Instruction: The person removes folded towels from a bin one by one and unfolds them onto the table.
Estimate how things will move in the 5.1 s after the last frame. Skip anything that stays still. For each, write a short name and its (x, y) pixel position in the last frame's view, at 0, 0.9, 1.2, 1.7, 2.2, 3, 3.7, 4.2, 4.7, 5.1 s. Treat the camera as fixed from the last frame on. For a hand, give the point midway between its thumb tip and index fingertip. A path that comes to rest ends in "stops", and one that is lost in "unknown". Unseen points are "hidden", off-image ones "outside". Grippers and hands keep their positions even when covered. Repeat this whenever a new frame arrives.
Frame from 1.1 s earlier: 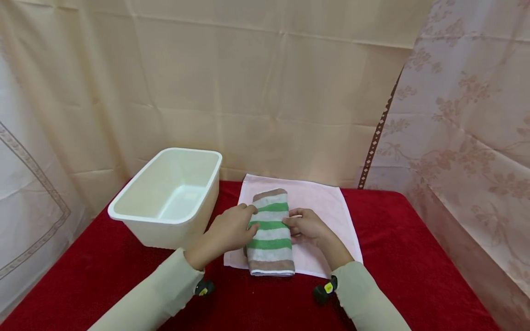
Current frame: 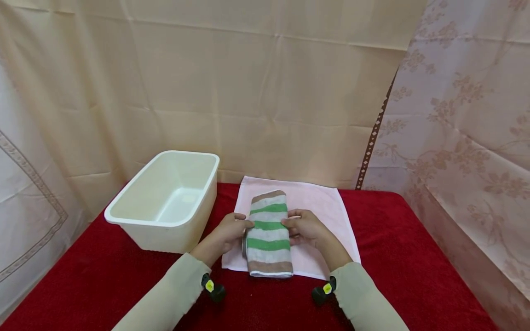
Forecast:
green, white and brown striped panda towel: (268, 234) (272, 233) (267, 236) (266, 239) (268, 237) (264, 234) (262, 234) (257, 245) (246, 257) (236, 267)
left hand: (251, 221) (260, 227) (255, 230) (259, 218) (259, 207) (249, 225) (249, 224) (243, 232) (230, 245) (223, 252)
right hand: (283, 220) (283, 214) (283, 220) (282, 219) (279, 207) (282, 218) (278, 222) (276, 232) (264, 243) (257, 249)

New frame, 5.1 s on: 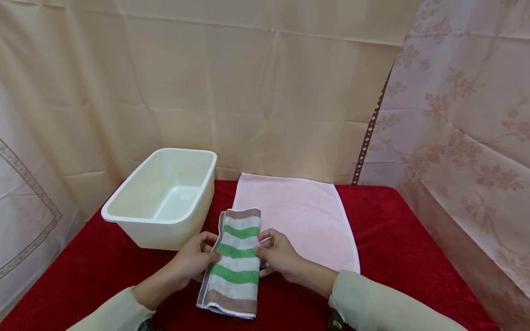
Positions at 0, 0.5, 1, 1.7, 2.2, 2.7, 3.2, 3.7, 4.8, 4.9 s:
green, white and brown striped panda towel: (236, 262) (231, 267) (233, 267) (230, 270) (230, 272) (230, 270) (248, 267) (254, 268) stops
left hand: (222, 248) (216, 255) (214, 257) stops
right hand: (256, 245) (254, 250) (260, 246) (225, 245) (221, 248) (237, 245) (280, 248) (297, 249) (305, 287) (304, 284)

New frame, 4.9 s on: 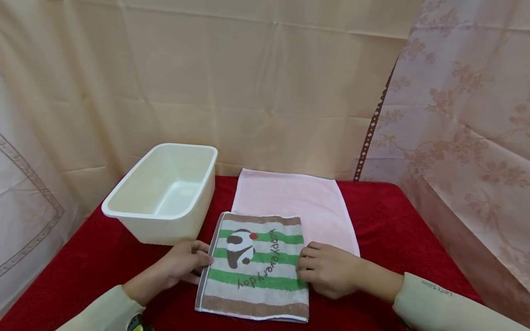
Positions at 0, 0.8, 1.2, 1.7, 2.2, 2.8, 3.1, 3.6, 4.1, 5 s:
right hand: (304, 280) (300, 231) (299, 233) (290, 227) (248, 231) (217, 239) (212, 243) (213, 248) (220, 252) (250, 245)

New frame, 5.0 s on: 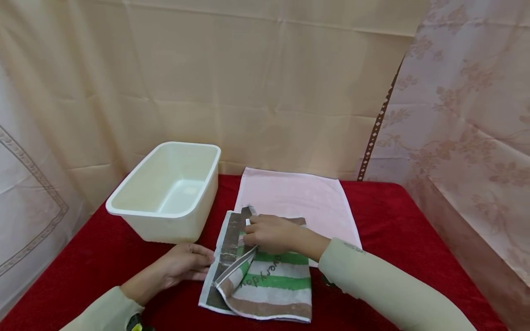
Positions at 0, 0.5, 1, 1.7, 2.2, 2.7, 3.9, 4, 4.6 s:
green, white and brown striped panda towel: (258, 267) (257, 264) (257, 262) (270, 263) (279, 264) (288, 263) (298, 264) stops
right hand: (253, 245) (272, 244) (289, 243) (320, 247) (340, 249) (362, 253) (398, 254) (401, 255) (400, 271)

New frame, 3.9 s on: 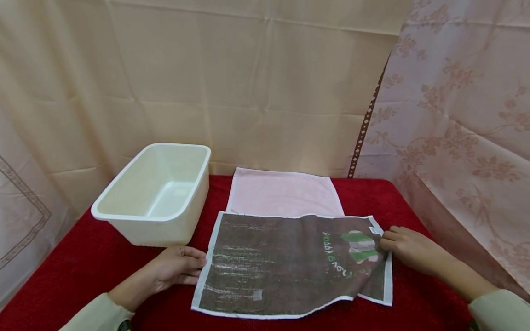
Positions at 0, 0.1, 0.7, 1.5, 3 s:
right hand: (388, 248) (391, 250) (390, 266) (404, 287) (405, 312)

